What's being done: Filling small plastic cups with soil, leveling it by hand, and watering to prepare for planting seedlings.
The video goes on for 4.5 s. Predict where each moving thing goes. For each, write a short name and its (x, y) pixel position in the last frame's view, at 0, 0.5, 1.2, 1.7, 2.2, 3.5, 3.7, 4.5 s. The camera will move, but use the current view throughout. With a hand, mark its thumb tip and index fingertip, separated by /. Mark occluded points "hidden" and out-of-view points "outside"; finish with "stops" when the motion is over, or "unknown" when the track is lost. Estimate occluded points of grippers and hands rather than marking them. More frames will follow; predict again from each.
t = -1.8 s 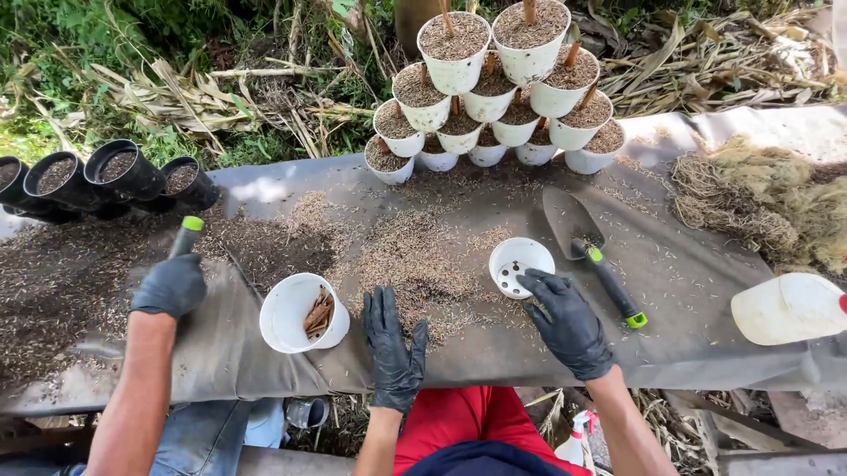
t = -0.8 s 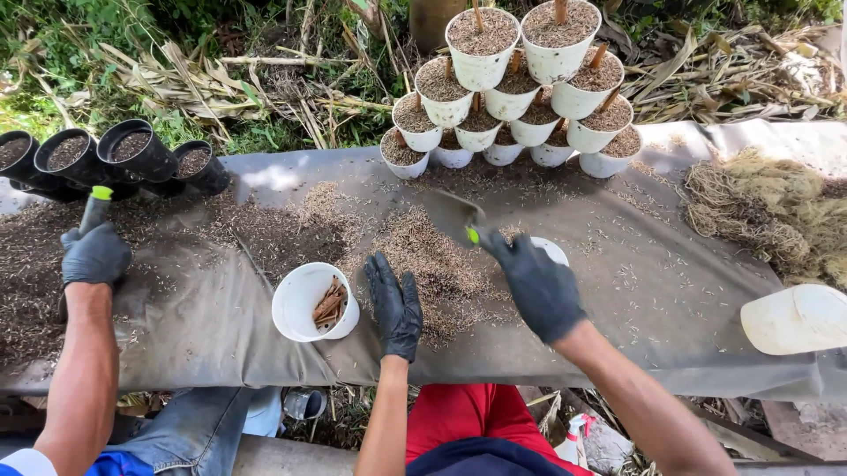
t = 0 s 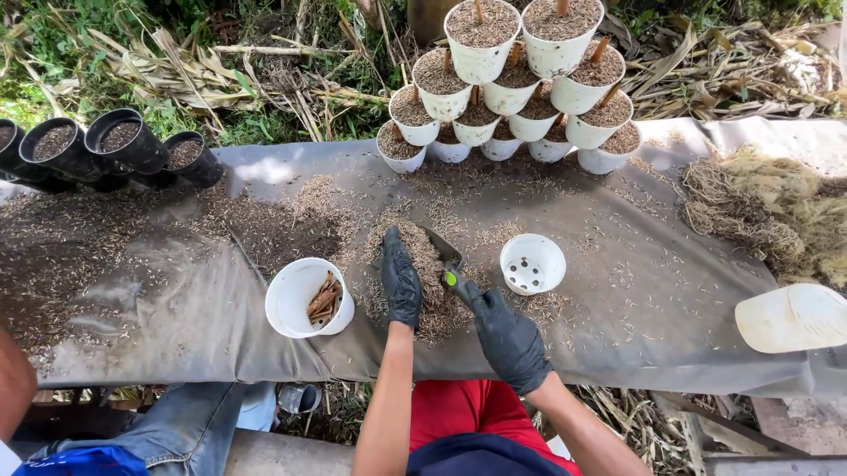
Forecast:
garden trowel with green accents: (450, 276) (458, 284) (557, 264) (615, 284) (595, 260) (503, 375) (466, 362) (494, 293)
left hand: (399, 243)/(392, 225) (382, 257)/(384, 220) (449, 299)/(426, 265) (556, 296)/(502, 238) (568, 297)/(519, 232) (407, 194)/(406, 187) (426, 207)/(420, 213) (393, 262)/(394, 230)
right hand: (484, 311)/(467, 280) (472, 320)/(473, 281) (601, 312)/(600, 276) (681, 326)/(665, 293) (626, 269)/(624, 262) (556, 390)/(543, 364) (514, 369)/(504, 352) (534, 329)/(534, 311)

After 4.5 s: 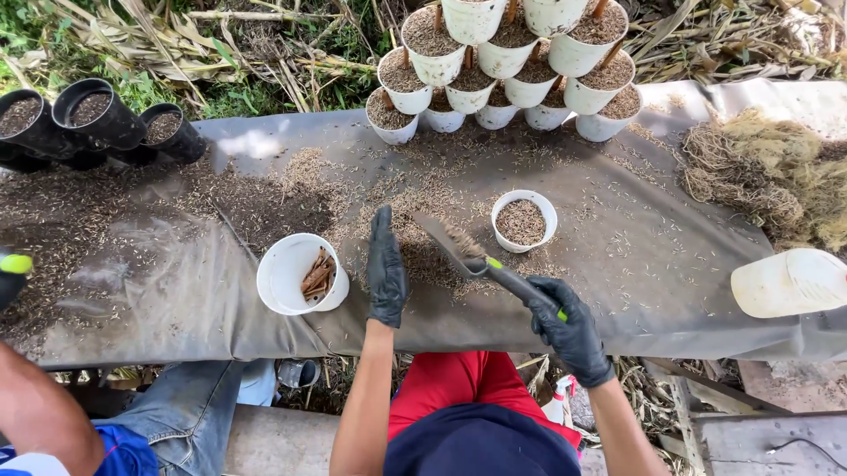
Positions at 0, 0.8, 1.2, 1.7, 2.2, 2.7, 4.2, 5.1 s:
garden trowel with green accents: (491, 263) (463, 269) (468, 264) (477, 261) (473, 260) (506, 249) (684, 195) (600, 233)
left hand: (387, 234)/(387, 201) (418, 218)/(403, 196) (392, 220)/(387, 189) (374, 271)/(380, 235) (449, 286)/(456, 286) (409, 292)/(427, 277) (544, 253)/(501, 182) (537, 254)/(505, 184)
right hand: (533, 298)/(532, 281) (487, 318)/(489, 295) (504, 299)/(509, 280) (522, 295)/(522, 278) (510, 297)/(512, 280) (557, 289)/(561, 269) (779, 218)/(778, 180) (641, 275)/(654, 259)

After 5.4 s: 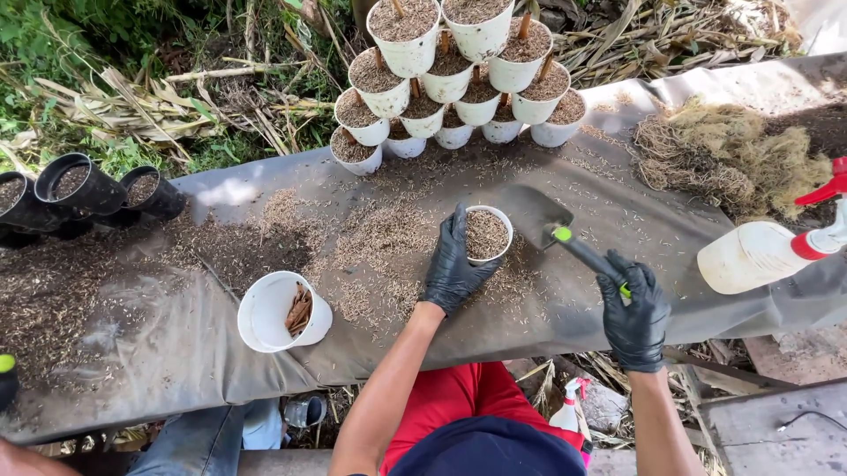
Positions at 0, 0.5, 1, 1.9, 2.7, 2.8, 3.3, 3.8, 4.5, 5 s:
garden trowel with green accents: (561, 234) (580, 228) stops
brown plant cutting: hidden hidden hidden (276, 279) (386, 249) (421, 234) (469, 213) (483, 219) (507, 214) (498, 219)
left hand: (503, 262)/(456, 200) (317, 279)/(319, 274) (313, 312)/(298, 305) (288, 287)/(291, 279) (410, 256)/(394, 246) (447, 241)/(437, 232) (482, 215)/(474, 218) (488, 215)/(479, 224) (502, 254)/(463, 203) (499, 257)/(466, 204)
right hand: (600, 273)/(610, 258) (607, 269)/(615, 256) (605, 272)/(613, 256) (605, 274)/(614, 257) (602, 271)/(612, 259) (602, 272)/(612, 260) (603, 271)/(612, 258) (584, 262)/(597, 242) (492, 213)/(495, 210) (485, 215)/(488, 213)

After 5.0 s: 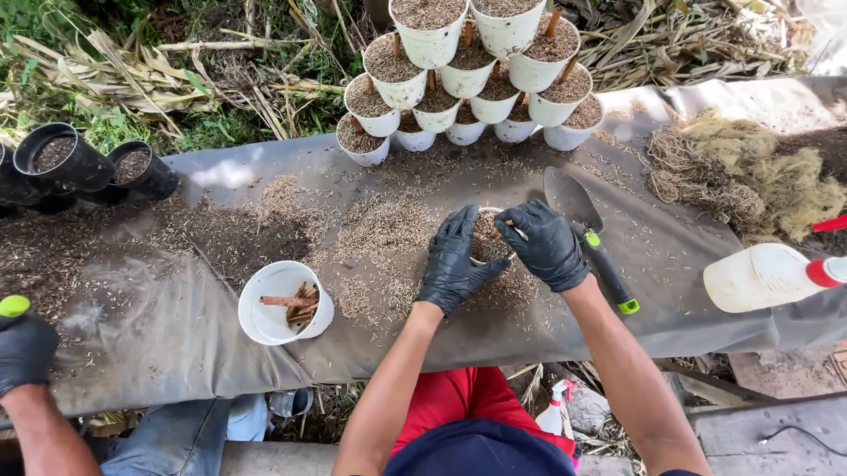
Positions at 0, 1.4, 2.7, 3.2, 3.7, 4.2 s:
left hand: (508, 264)/(477, 207) (509, 264)/(476, 208) (505, 264)/(475, 211) (505, 267)/(472, 211) (495, 277)/(486, 233) (496, 284)/(495, 261)
right hand: (498, 220)/(501, 218) (484, 227)/(493, 229) (479, 237)/(488, 232) (482, 238)/(493, 234) (499, 256)/(502, 241) (500, 253)/(490, 228)

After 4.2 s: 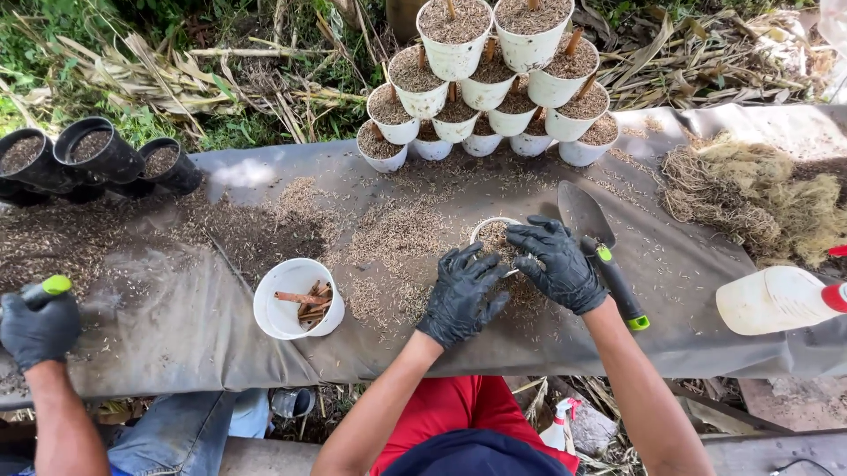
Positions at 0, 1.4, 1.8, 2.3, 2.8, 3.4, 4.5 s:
garden trowel with green accents: (602, 251) (601, 254) (603, 251) (541, 335) (474, 320) (489, 317) (450, 289)
left hand: (508, 293)/(508, 270) (518, 285)/(487, 220) (513, 298)/(475, 225) (397, 234)/(401, 214) (387, 219)/(407, 217) (387, 286)/(391, 262) (379, 265)/(378, 241)
right hand: (513, 262)/(504, 237) (615, 293)/(623, 267) (618, 294)/(629, 271) (584, 372)/(574, 330) (513, 342)/(498, 312) (522, 361)/(505, 321) (480, 320)/(463, 289)

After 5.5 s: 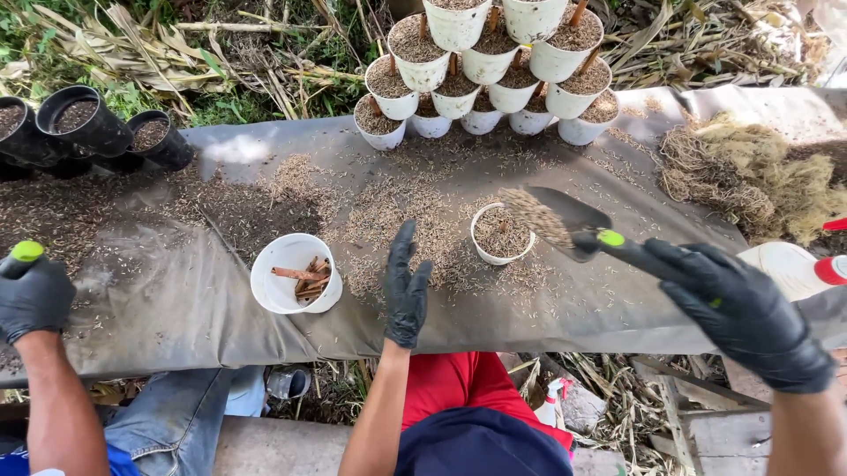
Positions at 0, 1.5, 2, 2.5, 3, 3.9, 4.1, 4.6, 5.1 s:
garden trowel with green accents: (607, 239) (602, 219) (604, 218) (610, 223) (601, 211) (639, 219) (607, 281) (498, 294) (457, 218)
left hand: (427, 257)/(407, 223) (516, 256)/(488, 195) (510, 255)/(492, 198) (514, 253)/(493, 200) (522, 256)/(489, 199) (499, 261)/(467, 206) (396, 233)/(390, 203) (389, 224)/(383, 198) (381, 218)/(377, 195)
right hand: (661, 288)/(649, 246) (667, 240)/(638, 213) (669, 241)/(643, 212) (675, 247)/(645, 216) (665, 222)/(621, 202) (710, 256)/(684, 216) (675, 322)/(649, 282) (535, 338)/(523, 304) (486, 254)/(466, 239)

